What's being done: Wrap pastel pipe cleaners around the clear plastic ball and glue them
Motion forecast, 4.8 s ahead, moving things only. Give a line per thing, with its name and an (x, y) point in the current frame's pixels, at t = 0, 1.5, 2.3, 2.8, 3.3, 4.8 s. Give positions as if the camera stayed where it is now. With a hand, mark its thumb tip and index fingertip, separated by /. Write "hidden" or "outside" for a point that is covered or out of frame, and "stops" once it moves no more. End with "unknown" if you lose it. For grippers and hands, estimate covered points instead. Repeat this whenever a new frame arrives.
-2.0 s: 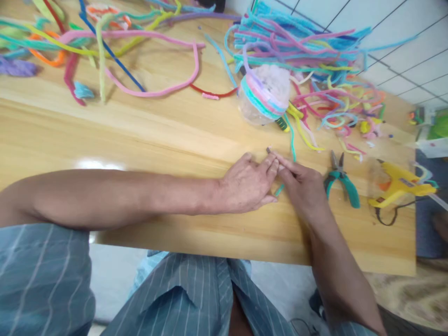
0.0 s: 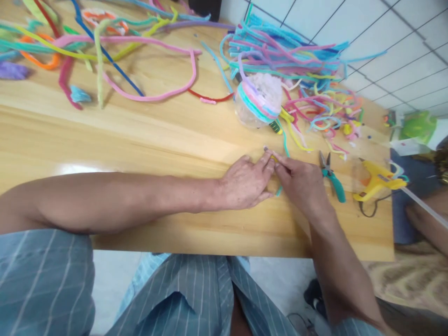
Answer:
left hand: (272, 191)/(272, 161) (272, 189)/(273, 162) (269, 188)/(272, 161) (269, 186)/(270, 161) (268, 187)/(270, 161) (273, 152)/(264, 143)

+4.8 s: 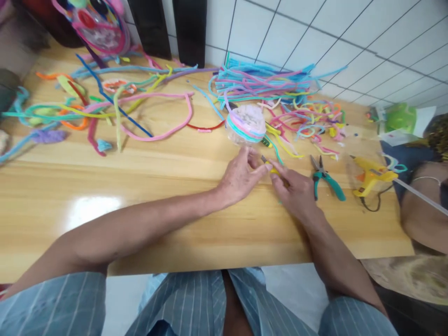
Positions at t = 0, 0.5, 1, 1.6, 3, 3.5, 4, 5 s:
yellow utility knife: (275, 172) (269, 177) (277, 177) (281, 177) (275, 177) (279, 186) (281, 188) (283, 190)
left hand: (267, 164)/(258, 158) (261, 154)/(255, 166) unknown
right hand: (273, 174)/(265, 162) (271, 178)/(260, 166) (277, 179)/(264, 164) (279, 175)/(269, 168) (271, 176)/(262, 170) (270, 181)/(263, 176) stops

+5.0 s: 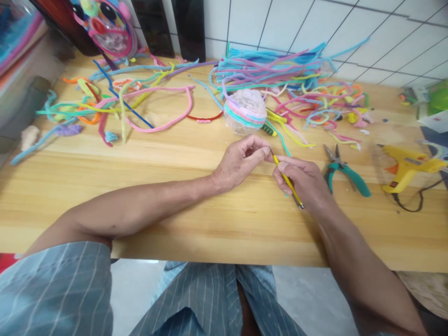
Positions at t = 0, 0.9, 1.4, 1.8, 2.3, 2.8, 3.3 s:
yellow utility knife: (287, 180) (286, 183) (287, 181) (285, 181) (293, 173) (366, 177) (401, 188)
left hand: (275, 150)/(268, 155) (271, 154)/(266, 155) (275, 153)/(266, 154) (268, 152)/(264, 152) (267, 149)/(261, 152) (254, 150)/(255, 147) (252, 147)/(250, 150)
right hand: (272, 165)/(264, 168) (274, 169)/(276, 180) (275, 168)/(279, 180) (274, 167)/(279, 182) (285, 157)/(275, 159) (360, 155)/(348, 158) (400, 173)/(390, 184)

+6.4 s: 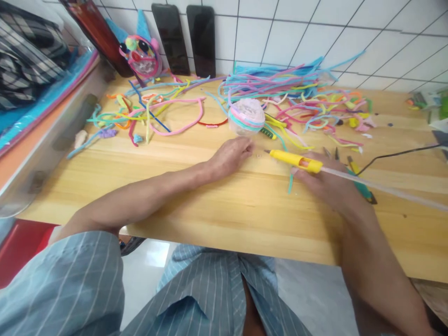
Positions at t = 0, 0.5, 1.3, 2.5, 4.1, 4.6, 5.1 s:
yellow hot glue gun: (298, 162) (291, 161) (288, 162) (304, 156) (423, 153) (418, 158) (413, 163)
left hand: (244, 154)/(248, 155) (245, 153)/(254, 155) (242, 143)/(240, 147) (228, 120)/(226, 118) (236, 120)/(226, 120) (236, 120)/(226, 120) (230, 123)/(225, 120)
right hand: (295, 168)/(300, 170) (290, 169)/(291, 171) (287, 168)/(293, 172) (299, 166)/(308, 173) (403, 156)/(414, 162) unknown

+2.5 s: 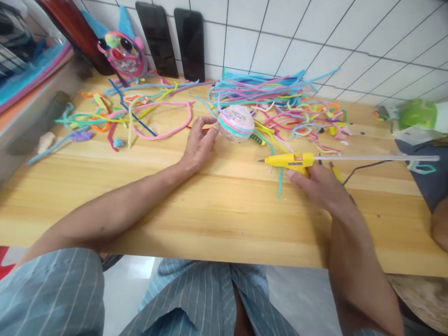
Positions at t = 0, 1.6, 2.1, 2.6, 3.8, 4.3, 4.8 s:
yellow hot glue gun: (291, 162) (390, 160) (386, 164) (382, 169) stops
clear plastic ball wrapped in pastel pipe cleaners: (236, 123) (236, 123) (236, 123) (236, 123) (239, 123) (230, 141) (228, 152)
left hand: (218, 125)/(215, 124) (226, 126)/(215, 125) (226, 126)/(216, 125) (219, 129)/(215, 126) (241, 135)/(232, 111) (237, 156)/(223, 123) (235, 170)/(224, 133)
right hand: (287, 172)/(295, 179) (374, 162)/(383, 168) unknown

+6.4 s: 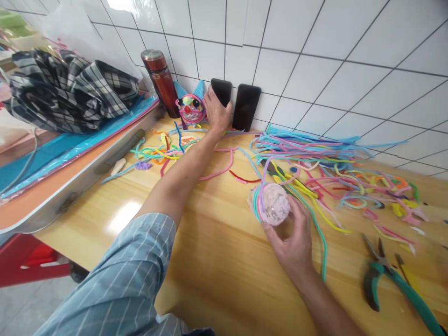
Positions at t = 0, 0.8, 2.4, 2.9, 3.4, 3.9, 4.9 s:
left hand: (230, 103)/(214, 82) (229, 113)/(211, 96) unknown

